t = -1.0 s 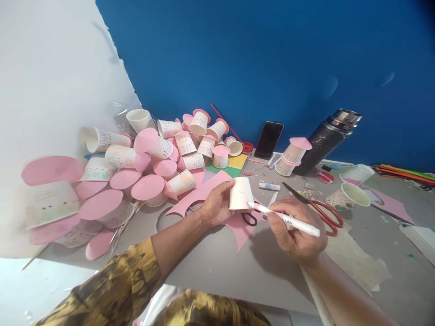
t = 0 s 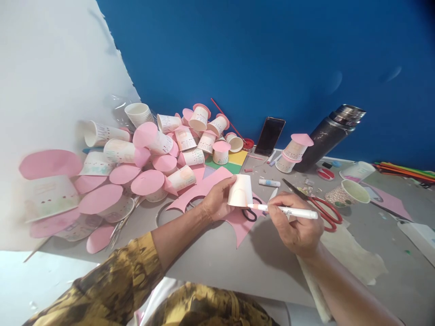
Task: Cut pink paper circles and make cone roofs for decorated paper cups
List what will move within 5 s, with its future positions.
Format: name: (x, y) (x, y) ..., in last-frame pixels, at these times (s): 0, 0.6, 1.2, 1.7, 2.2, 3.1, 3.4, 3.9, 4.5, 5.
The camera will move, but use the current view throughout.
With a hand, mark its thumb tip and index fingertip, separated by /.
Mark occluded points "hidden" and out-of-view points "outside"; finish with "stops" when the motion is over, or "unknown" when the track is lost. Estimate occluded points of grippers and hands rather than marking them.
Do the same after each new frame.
white marker with peach tip: (283, 210) (284, 207) (283, 205) (281, 211) (279, 211) (276, 216) (276, 215) (283, 209) (285, 207) (288, 207)
left hand: (237, 177)/(246, 179) (240, 178)/(247, 182) (242, 180)/(245, 182) (245, 182)/(244, 184) (245, 183)/(243, 184) (245, 183)/(242, 185) (245, 182)/(243, 185) (245, 181)/(246, 186) stops
right hand: (271, 204)/(270, 210) (270, 201)/(270, 204) (269, 200)/(270, 203) (267, 204)/(266, 207) (265, 204)/(264, 209) (264, 210)/(263, 217) (266, 208)/(265, 214) (269, 203)/(268, 206) (273, 200)/(273, 206) (277, 199)/(276, 205)

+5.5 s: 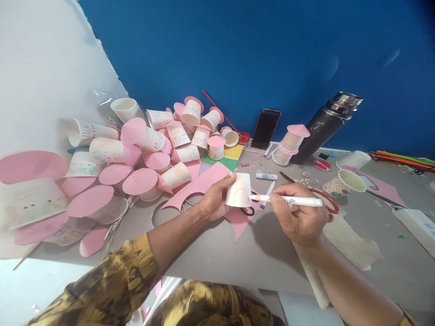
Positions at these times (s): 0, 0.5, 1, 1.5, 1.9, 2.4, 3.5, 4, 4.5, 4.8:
white marker with peach tip: (286, 200) (291, 200) (287, 200) (284, 202) (276, 209) (279, 208) (280, 206) (280, 203) (282, 202) (283, 201)
right hand: (273, 193)/(273, 200) (278, 193)/(276, 200) (278, 193)/(277, 201) (268, 197)/(269, 199) (263, 204)/(261, 209) (268, 201)/(265, 207) (269, 201)/(265, 207) (269, 198)/(265, 205) stops

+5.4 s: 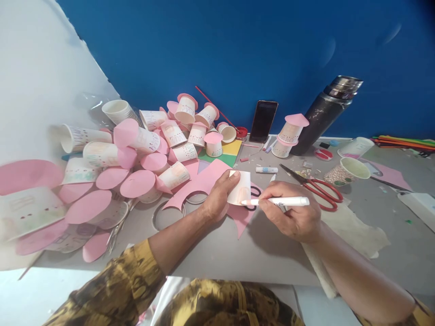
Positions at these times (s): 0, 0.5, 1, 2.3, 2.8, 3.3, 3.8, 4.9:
white marker with peach tip: (276, 202) (277, 199) (286, 194) (281, 196) (281, 195) (287, 190) (280, 196) (298, 171)
left hand: (240, 171)/(240, 181) (241, 171)/(242, 180) (237, 169)/(247, 181) (236, 168)/(245, 180) (242, 172)/(245, 181) (238, 170)/(245, 181) (238, 170)/(242, 181) (232, 167)/(246, 175)
right hand: (263, 198)/(260, 204) (264, 194)/(263, 200) (271, 190)/(271, 197) (271, 192)/(267, 199) (269, 191)/(266, 198) (274, 187)/(272, 194) (268, 193)/(265, 199) (289, 169)/(285, 169)

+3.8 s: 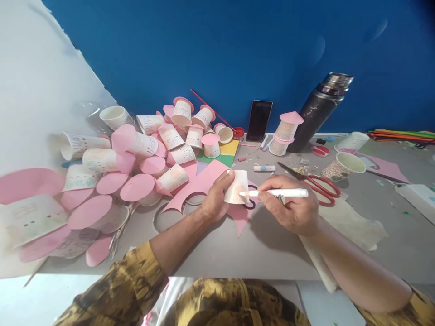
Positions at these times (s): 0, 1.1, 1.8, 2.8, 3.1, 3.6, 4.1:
white paper cup with peach drawing: (237, 187) (237, 184) (233, 180) (231, 184) (226, 178) (224, 175) (223, 171)
white marker with peach tip: (275, 193) (294, 167) (269, 163) (264, 154) (269, 154) (254, 174) (251, 190)
left hand: (234, 169)/(239, 180) (229, 167)/(244, 174) (225, 165)/(236, 169) (225, 167)/(243, 173) (220, 162)/(237, 167) (214, 161)/(231, 164) (211, 157)/(231, 160)
right hand: (263, 191)/(261, 197) (283, 166)/(280, 167) (266, 169)/(260, 162) (266, 174)/(256, 158) (268, 169)/(256, 159) (252, 183)/(245, 181) (251, 193)/(242, 195)

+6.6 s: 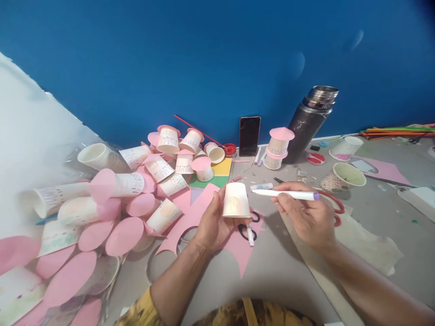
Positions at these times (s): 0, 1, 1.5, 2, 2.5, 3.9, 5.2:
white paper cup with peach drawing: (236, 201) (212, 195) (202, 191) (230, 208) (236, 213) stops
white marker with peach tip: (249, 234) (226, 229) (213, 241) (279, 193) (274, 208) (269, 213) (274, 211)
white marker with purple end: (285, 195) hidden hidden (260, 225) stops
left hand: (220, 189)/(238, 184) (194, 184)/(215, 187) (180, 182)/(201, 180) (215, 189)/(239, 196) (222, 193)/(245, 198) stops
right hand: (279, 194)/(275, 192) (240, 224)/(233, 224) (218, 229)/(220, 230) (274, 192)/(272, 193) (264, 205)/(262, 206) (259, 209)/(257, 211) (263, 209)/(261, 209)

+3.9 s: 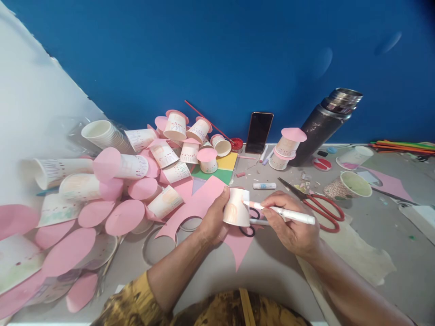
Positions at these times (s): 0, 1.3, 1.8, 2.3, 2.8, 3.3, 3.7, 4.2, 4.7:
white marker with peach tip: (279, 212) (284, 210) (284, 207) (288, 206) (288, 213) (282, 217) (288, 211) (290, 212) (292, 212)
right hand: (265, 207)/(262, 208) (269, 207)/(267, 207) (269, 203)/(267, 203) (273, 202)/(270, 203) (272, 207)/(269, 211) (265, 212)/(263, 214) (272, 205)/(269, 210) stops

